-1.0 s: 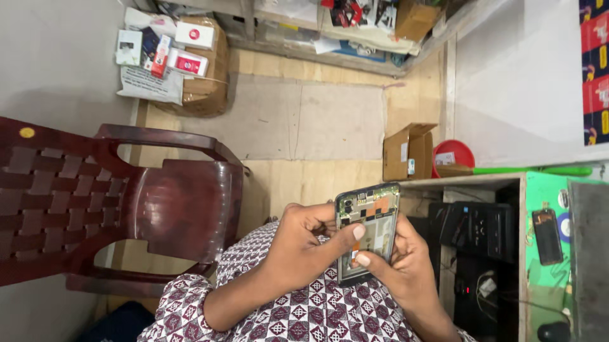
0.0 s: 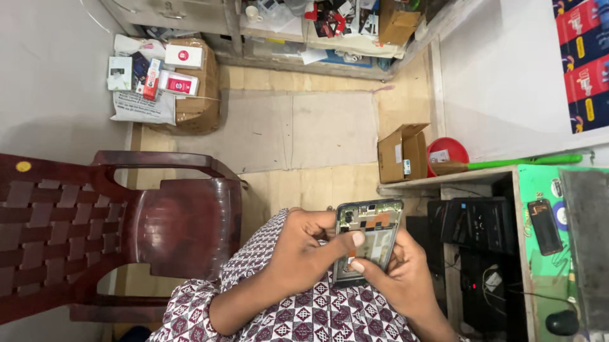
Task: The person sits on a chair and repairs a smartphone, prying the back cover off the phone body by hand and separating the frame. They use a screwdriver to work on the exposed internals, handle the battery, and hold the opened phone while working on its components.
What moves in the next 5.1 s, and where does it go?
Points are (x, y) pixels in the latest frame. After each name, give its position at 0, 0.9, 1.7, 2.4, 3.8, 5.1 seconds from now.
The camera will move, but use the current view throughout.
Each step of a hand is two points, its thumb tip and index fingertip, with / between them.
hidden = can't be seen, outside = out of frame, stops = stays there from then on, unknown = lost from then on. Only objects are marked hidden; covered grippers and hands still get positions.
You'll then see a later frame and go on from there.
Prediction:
opened smartphone with exposed internals: (366, 241) (347, 238) (345, 274) outside outside (349, 220)
left hand: (359, 237)/(358, 240) (342, 223)/(353, 218) (342, 252)/(347, 255) outside outside (331, 200)/(341, 203)
right hand: (358, 261)/(364, 229) (341, 255)/(348, 219) (362, 243)/(360, 245) outside outside (450, 236)/(422, 213)

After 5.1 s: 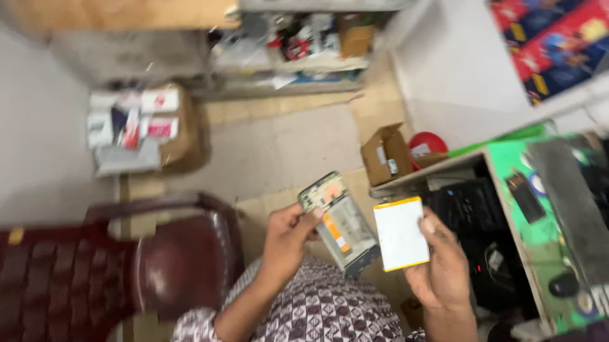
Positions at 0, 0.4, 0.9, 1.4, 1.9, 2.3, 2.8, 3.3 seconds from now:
opened smartphone with exposed internals: (339, 224) (304, 202) (306, 180) (320, 177) (317, 188) (323, 201) (320, 209) (315, 221)
white phone battery with yellow edges: (402, 234) (364, 202) (385, 158) (334, 181) (328, 199) (332, 209) (327, 219) (319, 229)
left hand: (318, 209)/(329, 210) (283, 192)/(295, 187) (282, 174)/(295, 169) (303, 177)/(316, 172) (296, 188)/(313, 185) (293, 196)/(309, 197) (311, 203)/(311, 201) (306, 213)/(308, 208)
right hand: (430, 220)/(403, 205) (385, 179)/(350, 181) (401, 156)/(373, 137) (327, 199)/(341, 160) (317, 217)/(321, 181) (332, 215)/(345, 176) (328, 221)/(323, 213) (323, 232)/(319, 223)

